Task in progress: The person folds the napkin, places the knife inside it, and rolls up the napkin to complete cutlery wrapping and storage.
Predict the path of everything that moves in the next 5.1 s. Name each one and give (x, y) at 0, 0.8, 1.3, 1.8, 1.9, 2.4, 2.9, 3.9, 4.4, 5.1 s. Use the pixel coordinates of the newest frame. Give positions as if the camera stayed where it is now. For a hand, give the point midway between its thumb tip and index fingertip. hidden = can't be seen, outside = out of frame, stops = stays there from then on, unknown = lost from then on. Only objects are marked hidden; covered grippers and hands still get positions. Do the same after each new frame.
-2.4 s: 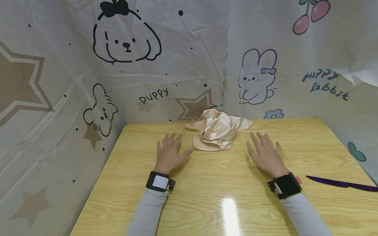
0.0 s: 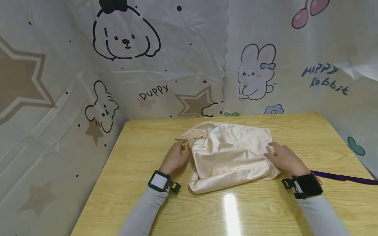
peach satin napkin: (229, 156) (231, 156) (218, 158) (213, 167) (213, 167) (213, 167) (212, 162) (213, 164) (220, 165) (220, 167)
left hand: (184, 145) (187, 138) (160, 144) (165, 149) (172, 144) (179, 148) (177, 141) (156, 177) (156, 172) (157, 185)
right hand: (259, 148) (261, 147) (277, 134) (271, 143) (269, 144) (266, 136) (261, 131) (267, 146) (275, 148) (282, 172)

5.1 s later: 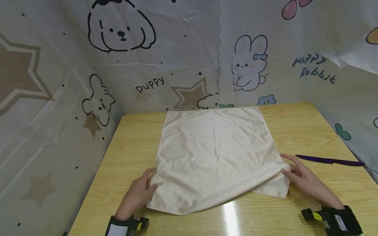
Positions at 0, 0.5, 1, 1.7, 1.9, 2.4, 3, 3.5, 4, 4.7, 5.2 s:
peach satin napkin: (216, 156) (220, 159) (220, 160) (220, 160) (220, 159) (223, 158) (228, 152) (239, 144) (241, 143) stops
left hand: (155, 175) (156, 187) (157, 167) (152, 149) (153, 149) (153, 149) (153, 150) (153, 150) (153, 150) (154, 150) (165, 129)
right hand: (274, 158) (282, 170) (260, 167) (162, 226) (160, 221) (178, 178) (225, 128) (246, 111) (252, 112) (255, 112) (284, 153)

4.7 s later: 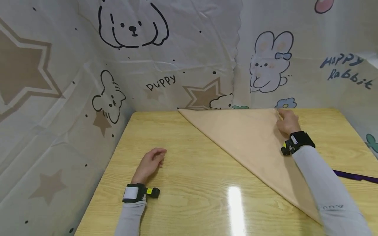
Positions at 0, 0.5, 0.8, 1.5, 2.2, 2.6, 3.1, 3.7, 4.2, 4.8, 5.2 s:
peach satin napkin: (255, 146) (258, 146) (256, 145) (248, 146) (228, 160) (227, 160) (227, 159) stops
purple knife: (358, 177) (358, 177) (358, 177) (358, 177) (358, 177) (358, 177) (358, 177) (359, 175) (348, 174) (303, 160) (242, 171)
left hand: (162, 151) (175, 130) (185, 120) (178, 132) (147, 173) (142, 171) stops
right hand: (272, 115) (305, 164) (313, 205) (317, 199) (316, 177) (318, 177) (319, 178) (359, 174) (349, 176) (304, 166) (246, 173)

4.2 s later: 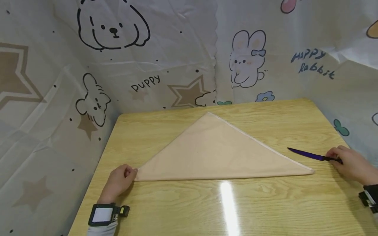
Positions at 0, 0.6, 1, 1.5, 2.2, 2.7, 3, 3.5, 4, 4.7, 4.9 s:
peach satin napkin: (214, 152) (214, 152) (214, 152) (214, 152) (214, 152) (213, 150) (214, 150) (215, 149) (221, 148) stops
purple knife: (319, 157) (280, 147) (226, 162) (205, 174) (204, 175) (232, 174) stops
left hand: (133, 170) (133, 169) (133, 169) (133, 169) (133, 169) (122, 175) (123, 173) (160, 158) (218, 170) (229, 173) (228, 170)
right hand: (320, 158) (281, 153) (231, 164) (210, 174) (220, 170) (300, 166) (301, 168) stops

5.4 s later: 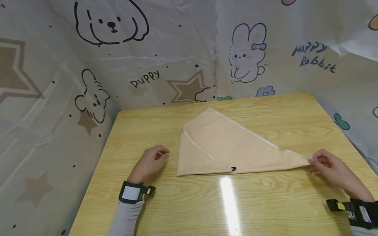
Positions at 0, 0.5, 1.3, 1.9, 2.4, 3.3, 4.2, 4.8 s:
peach satin napkin: (220, 146) (218, 145) (208, 144) (208, 144) (208, 144) (208, 142) stops
left hand: (167, 152) (161, 153) (159, 154) (193, 169) (193, 173) (194, 170) (195, 162) (196, 160)
right hand: (301, 158) (252, 144) (176, 170) (216, 169) (219, 170) (224, 165) (219, 158) (218, 163)

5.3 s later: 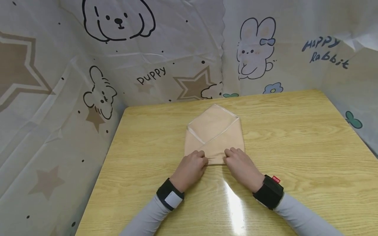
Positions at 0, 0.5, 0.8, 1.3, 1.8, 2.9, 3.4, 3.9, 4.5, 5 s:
left hand: (202, 162) (201, 157) (202, 154) (198, 155) (198, 154) (198, 153) (198, 150) (198, 150) (197, 152) (196, 153)
right hand: (223, 160) (221, 156) (219, 154) (224, 152) (227, 153) (228, 153) (225, 148) (224, 147) (225, 150) (224, 151)

